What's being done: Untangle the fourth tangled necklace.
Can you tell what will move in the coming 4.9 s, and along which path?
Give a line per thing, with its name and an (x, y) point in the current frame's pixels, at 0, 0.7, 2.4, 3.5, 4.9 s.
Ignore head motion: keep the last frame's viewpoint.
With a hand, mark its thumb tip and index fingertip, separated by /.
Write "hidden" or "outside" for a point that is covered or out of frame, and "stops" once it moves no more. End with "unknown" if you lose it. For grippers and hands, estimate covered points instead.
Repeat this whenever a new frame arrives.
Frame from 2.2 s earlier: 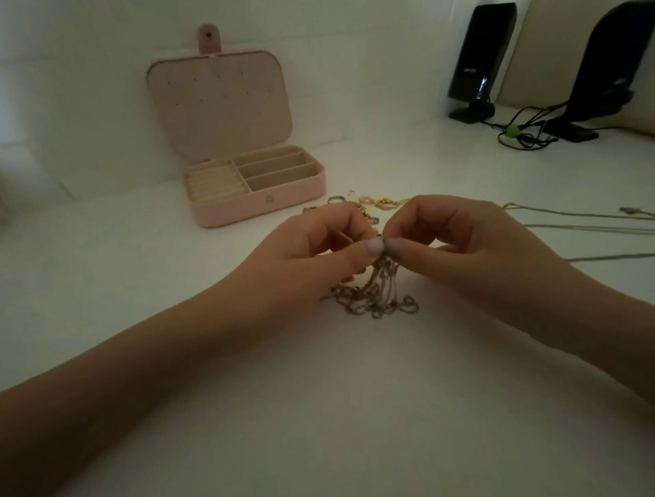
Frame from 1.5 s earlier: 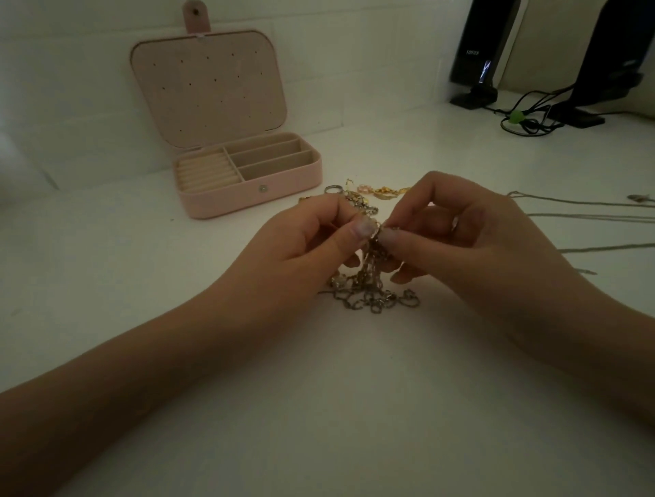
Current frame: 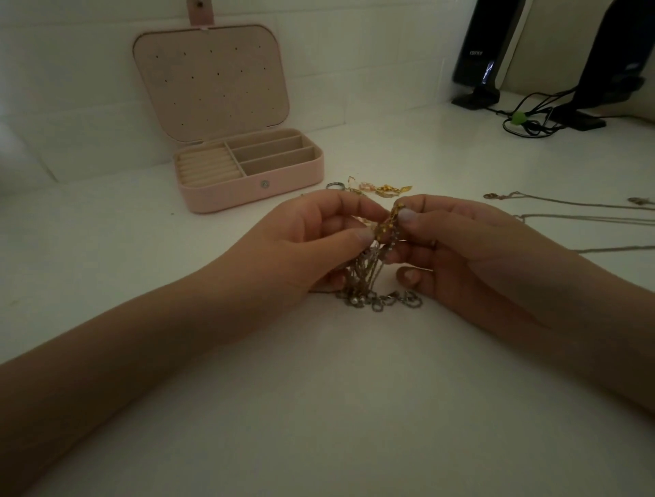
tangled bunch of gold, silver and pearl necklaces: (372, 256) (371, 261) (373, 222) (379, 214) (358, 231)
left hand: (372, 238)/(395, 225) (384, 237)/(392, 252) (351, 194)/(368, 232) (354, 219)/(374, 260) (365, 217)/(370, 228)
right hand: (402, 220)/(392, 220) (420, 205)/(418, 201) (399, 218)/(410, 231) (412, 215)/(400, 229) (420, 220)/(377, 204)

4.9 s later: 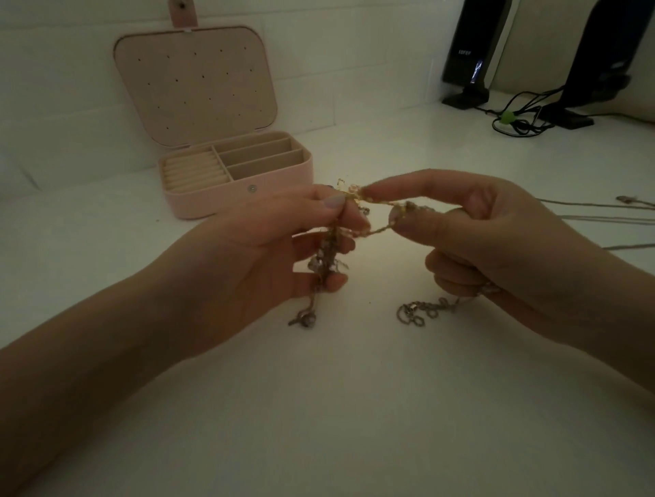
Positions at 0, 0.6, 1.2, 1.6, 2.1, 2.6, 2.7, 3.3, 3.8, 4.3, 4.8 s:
tangled bunch of gold, silver and pearl necklaces: (343, 238) (333, 251) (347, 233) (330, 241) (357, 246) (353, 258) (352, 258) (352, 270) (349, 278) (355, 279) (357, 266)
left hand: (350, 223)/(354, 235) (345, 197)/(364, 218) (332, 200)/(340, 235) (344, 211)/(358, 229) (353, 225)/(378, 243) (386, 233)/(381, 241) (364, 222)/(378, 242) (366, 242)/(385, 256) (367, 244)/(386, 248) (366, 253)/(375, 261) (363, 241)/(383, 242)
right hand: (405, 227)/(362, 210) (392, 268)/(364, 266) (456, 199)/(468, 218) (458, 191)/(472, 208) (432, 193)/(454, 204) (391, 235)/(405, 239) (393, 242)/(392, 229) (377, 240)/(384, 240) unknown

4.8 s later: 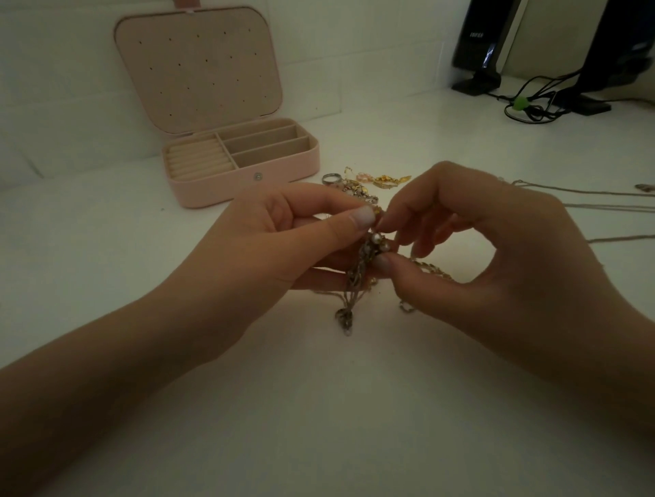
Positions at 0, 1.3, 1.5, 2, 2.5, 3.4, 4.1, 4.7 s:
tangled bunch of gold, silver and pearl necklaces: (368, 254) (381, 257) (382, 256) (381, 260) (381, 268) (375, 262) (369, 256) (375, 252)
left hand: (376, 227)/(395, 230) (380, 274)/(405, 193) (393, 274)/(397, 197) (386, 268)/(395, 197) (393, 296)/(408, 192) (371, 260)/(383, 229) (362, 257)/(389, 170) (371, 259)/(405, 160)
right hand: (377, 263)/(382, 232) (401, 229)/(408, 252) (407, 230)/(405, 244) (389, 238)/(377, 228) (401, 239)/(393, 245) (383, 221)/(392, 211) (392, 220)/(384, 214) (386, 243)/(365, 252)

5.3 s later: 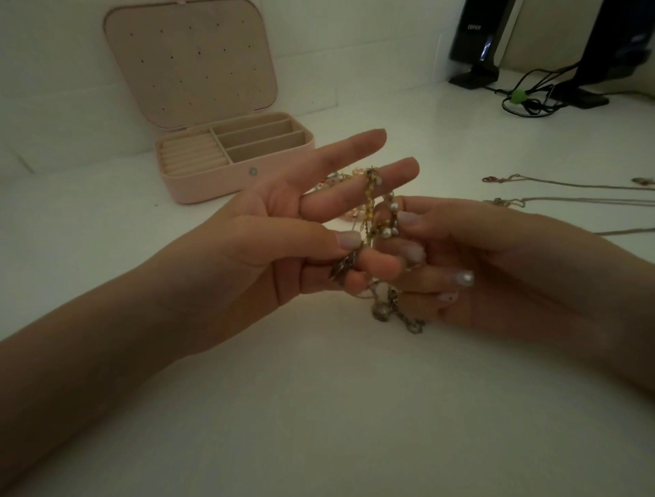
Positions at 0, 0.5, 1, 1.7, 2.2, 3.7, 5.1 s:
tangled bunch of gold, silver and pearl necklaces: (370, 241) (363, 247) (365, 253) (360, 228) (376, 243) (366, 262) hidden
left hand: (366, 275)/(412, 162) (349, 246)/(400, 162) (362, 267)/(407, 176) (353, 247)/(393, 147) (387, 261)/(368, 224) (376, 220)/(369, 210) unknown
right hand: (399, 227)/(405, 234) (392, 236)/(409, 225) (378, 251)/(365, 264) (399, 216)/(407, 229) (402, 218)/(431, 240) (400, 223)/(411, 237) unknown

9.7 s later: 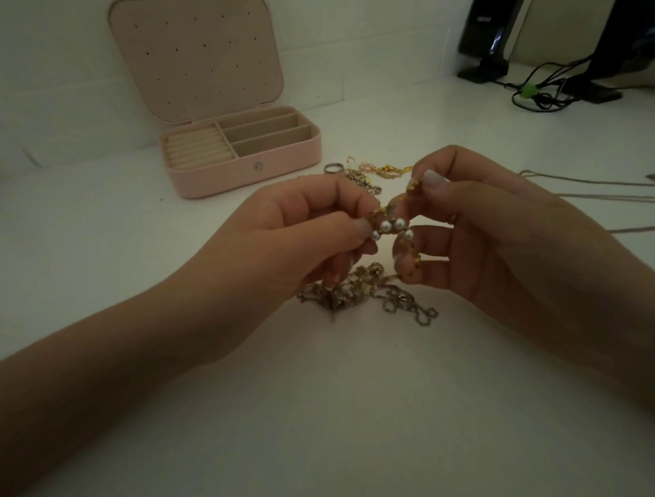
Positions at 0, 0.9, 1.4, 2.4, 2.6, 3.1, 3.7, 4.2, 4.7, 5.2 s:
tangled bunch of gold, silver and pearl necklaces: (368, 274) (367, 281) (367, 283) (373, 284) (372, 281) (373, 272) (370, 274) (358, 270) (357, 252) (397, 242)
left hand: (371, 242)/(398, 241) (384, 234)/(391, 248) (382, 229)/(400, 238) (394, 224)/(385, 209) (379, 225)/(387, 220) (364, 214)/(379, 235) (383, 234)/(388, 229) (361, 216)/(351, 226) (340, 198)/(341, 217) (325, 171)/(347, 213)
right hand: (426, 181)/(415, 196) (399, 249)/(411, 250) (376, 248)/(412, 233) (380, 231)/(398, 224) (396, 229)/(395, 224) (412, 208)/(400, 204) (428, 188)/(409, 170) (392, 248)/(368, 234) (445, 161)/(471, 203) (429, 179)/(392, 186)

